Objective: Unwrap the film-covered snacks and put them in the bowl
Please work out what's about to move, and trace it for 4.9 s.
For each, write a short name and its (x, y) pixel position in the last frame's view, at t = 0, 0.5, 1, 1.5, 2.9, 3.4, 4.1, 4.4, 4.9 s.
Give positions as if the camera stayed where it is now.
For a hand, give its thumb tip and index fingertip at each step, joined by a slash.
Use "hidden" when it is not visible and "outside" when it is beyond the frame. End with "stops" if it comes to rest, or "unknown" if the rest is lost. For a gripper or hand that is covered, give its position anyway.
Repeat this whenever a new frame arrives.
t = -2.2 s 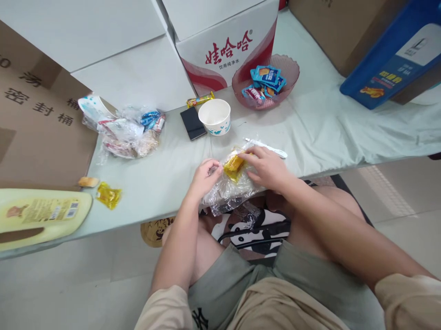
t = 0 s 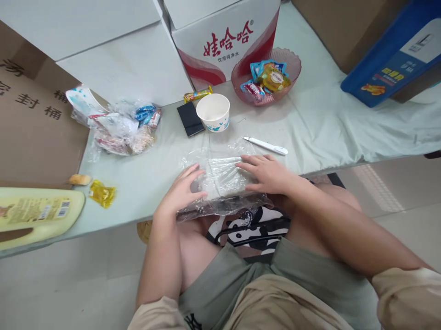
clear plastic film sheet: (222, 181) (221, 177) (228, 175) (232, 186) (232, 170) (229, 166) (233, 168) (237, 151) (235, 144)
left hand: (206, 192)/(205, 172) (193, 184)/(186, 184) (193, 159)/(189, 156) (207, 160)/(218, 155) (222, 169)/(217, 160) (224, 167)/(222, 162) (221, 171)/(216, 166) (212, 157)/(203, 153) (239, 156)/(235, 145)
right hand: (247, 186)/(236, 167) (251, 159)/(254, 162) (262, 153)/(262, 146) (241, 190)/(243, 191) (243, 163)/(244, 137) (237, 159)/(241, 157) (246, 160)/(248, 154) (248, 152)/(253, 144) (239, 154)/(241, 153)

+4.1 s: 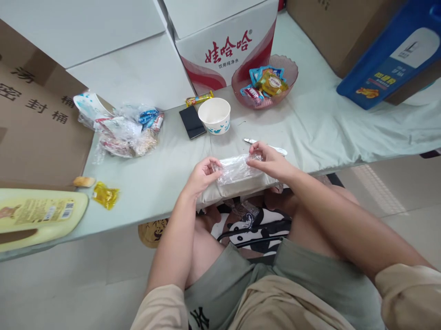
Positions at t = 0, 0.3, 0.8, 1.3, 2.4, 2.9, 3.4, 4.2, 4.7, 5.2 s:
clear plastic film sheet: (235, 169) (238, 152) (236, 145) (228, 149) (221, 128) (219, 120) stops
yellow cake snack packet: (144, 143) (144, 143) (144, 143) (144, 143) (146, 141) (146, 140) (159, 142) (225, 148) (212, 149) (201, 145)
clear plastic film sheet: (144, 145) (144, 145) (144, 145) (144, 145) (145, 143) (145, 142) (156, 141) (223, 147) (213, 148) (199, 142)
white craft knife: (269, 148) (269, 148) (269, 148) (269, 148) (269, 148) (269, 148) (269, 148) (269, 148) (258, 142) (242, 162)
left hand: (223, 171)/(218, 166) (214, 158)/(205, 154) (241, 156)/(237, 146) (233, 154)/(223, 149) unknown
right hand: (247, 160)/(249, 155) (249, 153)/(254, 145) (241, 154)/(242, 153) (235, 146)/(236, 140) (240, 136)/(237, 139) (238, 146)/(235, 148) (234, 152)/(231, 155) (239, 151)/(236, 143) (258, 148)/(255, 148) (242, 162)/(238, 166)

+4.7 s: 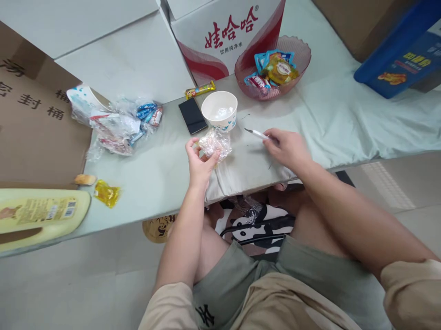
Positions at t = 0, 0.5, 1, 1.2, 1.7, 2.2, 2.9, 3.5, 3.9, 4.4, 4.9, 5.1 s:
yellow cake snack packet: (214, 145) (201, 141) (233, 150) (235, 150) (236, 149) (236, 152) (236, 152) (235, 156) (263, 106) (254, 63) stops
clear plastic film sheet: (215, 144) (200, 137) (230, 146) (228, 148) (229, 145) (227, 151) (231, 162) (238, 181) (235, 175) (231, 170) (225, 173) (235, 174)
white craft knife: (264, 137) (246, 159) (271, 132) stops
left hand: (222, 151)/(199, 141) (206, 143)/(186, 143) (216, 144)/(213, 148) (221, 151)/(209, 143) (204, 155)/(196, 147) (200, 150)/(199, 148) (198, 170)/(202, 178) (217, 149)/(214, 154) (210, 144)/(208, 149) (212, 144)/(209, 143) (184, 144)/(182, 143) (212, 159)/(211, 156)
right hand: (263, 144)/(260, 143) (246, 159)/(242, 163) (261, 143)/(252, 133) (243, 161)/(238, 137) (271, 136)/(265, 134) (247, 152)/(251, 125) (259, 170)/(254, 173) (248, 160)/(238, 150) (269, 107)/(262, 92) (247, 157)/(238, 155) (257, 176)/(241, 159) (255, 173)/(241, 157)

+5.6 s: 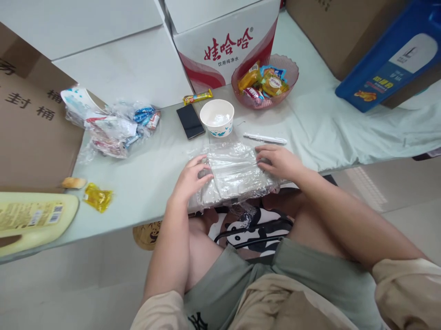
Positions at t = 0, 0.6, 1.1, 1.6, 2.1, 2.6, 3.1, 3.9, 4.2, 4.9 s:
clear plastic film sheet: (233, 172) (226, 170) (231, 167) (235, 176) (237, 169) (239, 160) (236, 160) (235, 162) (227, 161) (235, 162)
left hand: (211, 174)/(211, 169) (195, 160)/(188, 152) (190, 154)/(191, 149) (208, 161)/(203, 148) (205, 144)/(207, 137) (231, 160)/(230, 154) (236, 155)/(227, 151) (230, 160)/(224, 152) (215, 169)/(210, 165) (218, 157)/(208, 142)
right hand: (259, 164)/(256, 162) (259, 162)/(259, 140) (266, 149)/(268, 130) (275, 140)/(268, 135) (240, 175)/(245, 173) (245, 156)/(247, 153) (239, 158)/(244, 153) (243, 154)/(238, 151) (252, 159)/(244, 158) (247, 154)/(248, 132)

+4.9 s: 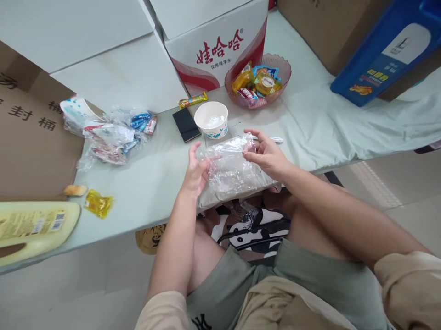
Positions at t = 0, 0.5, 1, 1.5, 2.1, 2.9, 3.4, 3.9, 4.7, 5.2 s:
clear plastic film sheet: (229, 163) (229, 161) (229, 163) (224, 161) (222, 161) (226, 164) (224, 158) (229, 154) (223, 155) (207, 108)
left hand: (212, 159)/(203, 144) (225, 165)/(219, 155) (204, 157)/(205, 159) (208, 160)/(204, 154) (208, 157)/(201, 151) (219, 165)/(212, 153) (211, 160)/(202, 143) (237, 163)/(225, 148) (222, 159)/(212, 156) (203, 120)/(202, 114)
right hand: (241, 154)/(242, 133) (235, 158)/(235, 160) (243, 150)/(236, 147) (241, 165)/(234, 161) (247, 166)/(231, 170) (235, 171)/(232, 158) (240, 163)/(235, 145) (233, 161)/(237, 157) (228, 155)/(231, 150) (229, 152)/(229, 154)

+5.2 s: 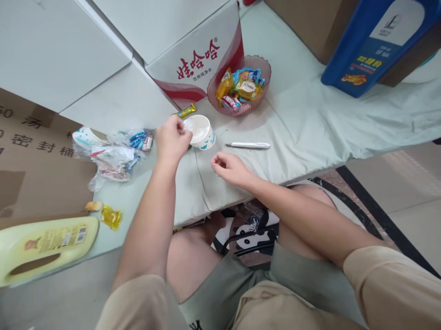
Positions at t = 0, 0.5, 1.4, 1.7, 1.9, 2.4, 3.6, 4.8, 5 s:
clear plastic film sheet: (187, 127) (201, 133) (198, 135) stops
film-wrapped blue snack packet: (138, 139) (138, 139) (138, 139) (139, 135) (140, 136) (130, 133) (208, 180) (192, 167) (193, 165)
left hand: (187, 137)/(183, 132) (203, 130)/(203, 127) (144, 151)/(142, 147) (148, 137)/(141, 137) (140, 135)/(137, 136) (116, 136)/(120, 134) (215, 185)/(212, 172) (196, 175)/(191, 163) (199, 174)/(192, 161)
right hand: (212, 166)/(213, 168) (216, 162)/(215, 162) (212, 183)/(210, 183) (209, 184)/(209, 185) (208, 184)/(208, 185) (208, 184)/(206, 183) (207, 175)/(206, 159) (244, 152)/(242, 143) (250, 148)/(251, 148)

